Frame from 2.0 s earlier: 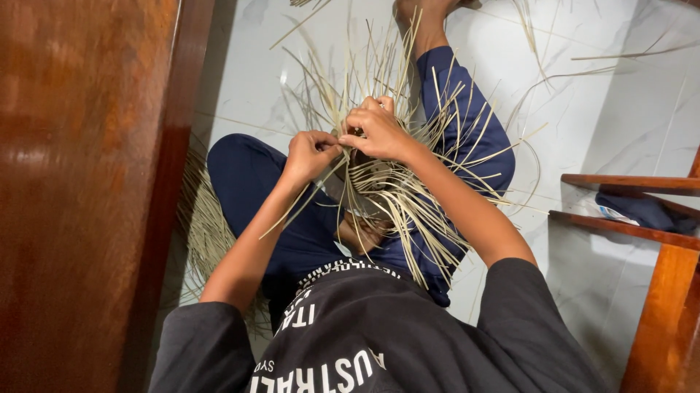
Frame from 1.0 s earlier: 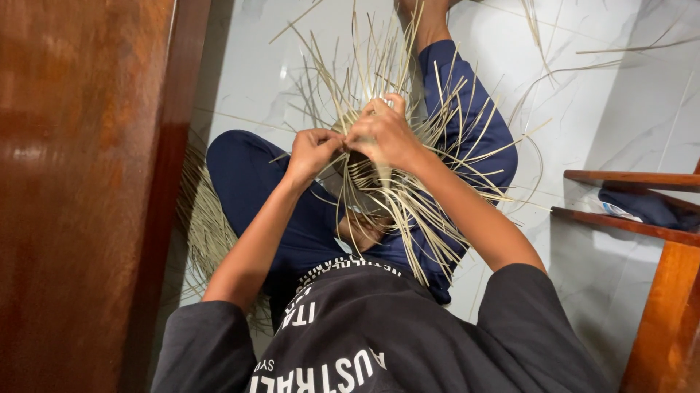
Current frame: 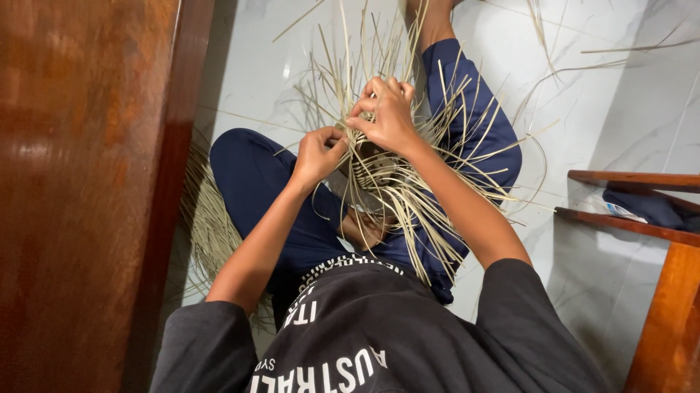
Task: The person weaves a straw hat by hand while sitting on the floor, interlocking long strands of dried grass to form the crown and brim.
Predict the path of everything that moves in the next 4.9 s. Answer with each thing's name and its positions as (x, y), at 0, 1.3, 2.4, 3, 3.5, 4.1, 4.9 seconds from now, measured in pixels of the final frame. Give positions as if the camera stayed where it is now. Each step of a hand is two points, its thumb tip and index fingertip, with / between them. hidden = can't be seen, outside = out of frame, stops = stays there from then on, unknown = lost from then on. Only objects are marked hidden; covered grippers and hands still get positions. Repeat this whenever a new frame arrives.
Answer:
right hand: (345, 124)/(357, 119) (349, 124)/(353, 119) (367, 167)/(368, 165) (358, 134)/(368, 138) (368, 42)/(380, 47) (356, 139)/(357, 135) (297, 161)/(296, 160)

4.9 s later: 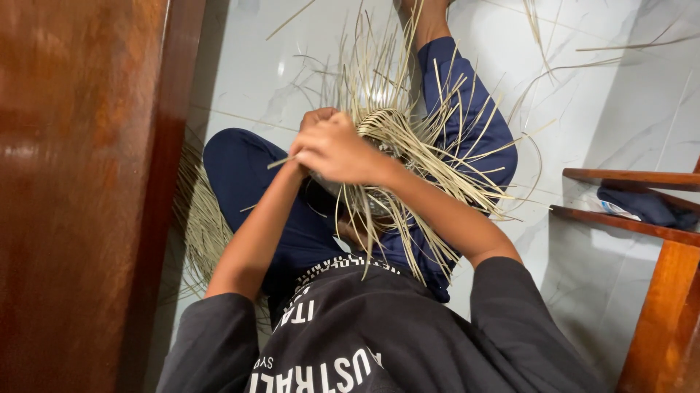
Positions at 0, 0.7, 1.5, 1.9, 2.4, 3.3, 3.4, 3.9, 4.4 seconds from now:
right hand: (294, 157)/(293, 156) (367, 156)/(350, 123) (335, 121)/(351, 114) (336, 127)/(352, 117) (343, 130)/(349, 131) (349, 138)/(353, 135) (348, 134)/(352, 133) (345, 122)/(353, 112) (354, 136)/(363, 138)

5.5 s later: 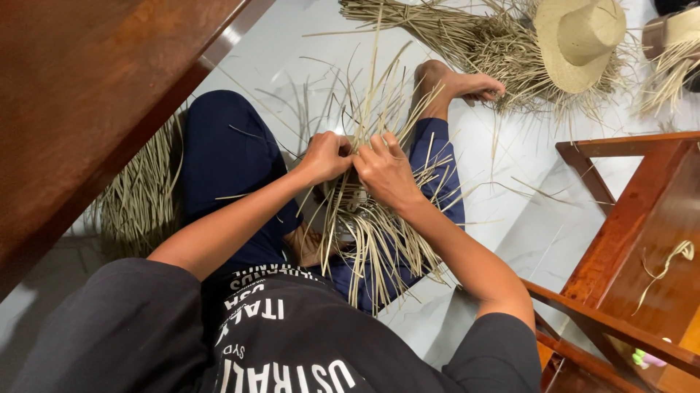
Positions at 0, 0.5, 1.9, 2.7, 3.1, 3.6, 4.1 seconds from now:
right hand: (362, 165)/(363, 163) (359, 165)/(362, 162) (365, 171)/(367, 176) (366, 173)/(369, 174) (388, 120)/(391, 124) (403, 123)/(404, 119) (363, 160)/(366, 157)

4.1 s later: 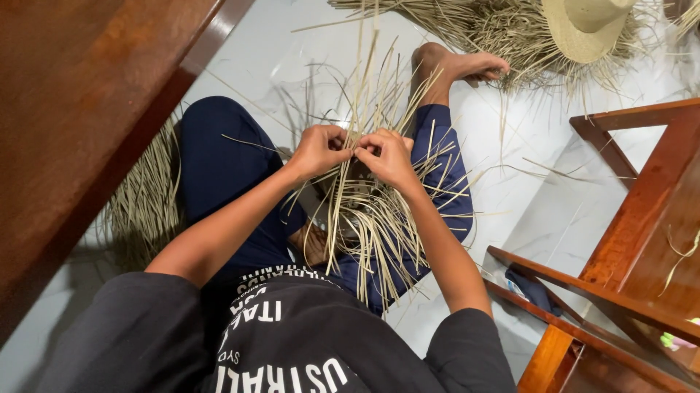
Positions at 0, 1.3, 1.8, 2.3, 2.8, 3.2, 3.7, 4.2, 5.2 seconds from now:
left hand: (354, 155)/(348, 147) (340, 151)/(335, 146) (338, 151)/(338, 148) (340, 150)/(338, 144) (340, 145)/(340, 151) (339, 148)/(342, 146) (346, 150)/(347, 149) stops
right hand: (356, 153)/(359, 149) (353, 179)/(349, 150) (340, 144)/(348, 142) (337, 146)/(348, 149) (344, 159)/(345, 153) (345, 142)/(357, 141) (349, 152)/(354, 153) (353, 160)/(358, 158) (357, 135)/(367, 137)

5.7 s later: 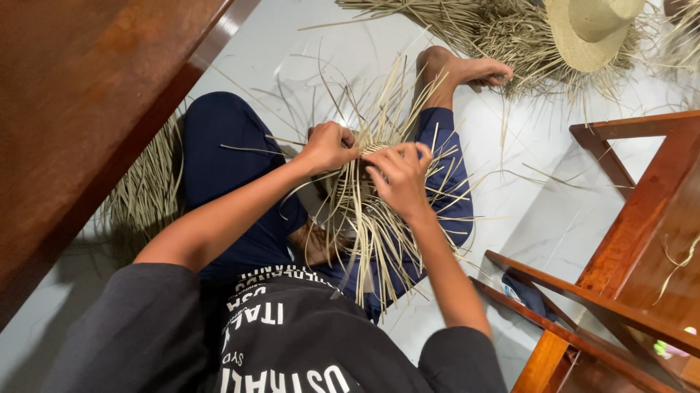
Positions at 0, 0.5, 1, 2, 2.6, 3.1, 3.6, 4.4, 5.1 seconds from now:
partly woven straw hat: (370, 179) (371, 179) (372, 177) (373, 181) (375, 177) (380, 177) (380, 176) (395, 156) (398, 157)
left hand: (361, 152)/(351, 154) (358, 154)/(350, 157) (361, 152)/(351, 153) (361, 146)/(351, 150) (365, 154)/(352, 153) (369, 157)/(356, 155) (370, 157)/(356, 154) (378, 142)/(366, 135) (391, 117)/(381, 115)
right hand: (368, 165)/(366, 161) (388, 111)/(383, 112) (420, 73)/(461, 51) (366, 183)/(352, 170) (386, 201)/(357, 181) (391, 212)/(373, 205) (377, 190)/(413, 161) (401, 174)/(439, 132) (393, 235)/(407, 193)

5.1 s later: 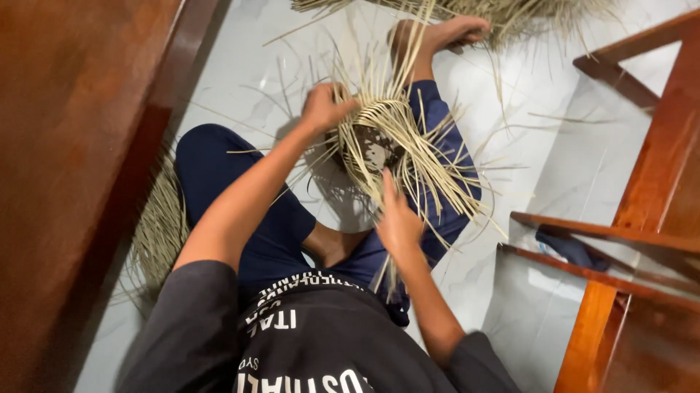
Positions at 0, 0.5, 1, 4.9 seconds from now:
partly woven straw hat: (372, 140) (409, 121) stops
left hand: (356, 103)/(347, 103) (285, 63)/(264, 61) (249, 86)/(233, 73) unknown
right hand: (389, 217)/(391, 172) (479, 256)/(477, 239) (475, 155)/(476, 161) outside

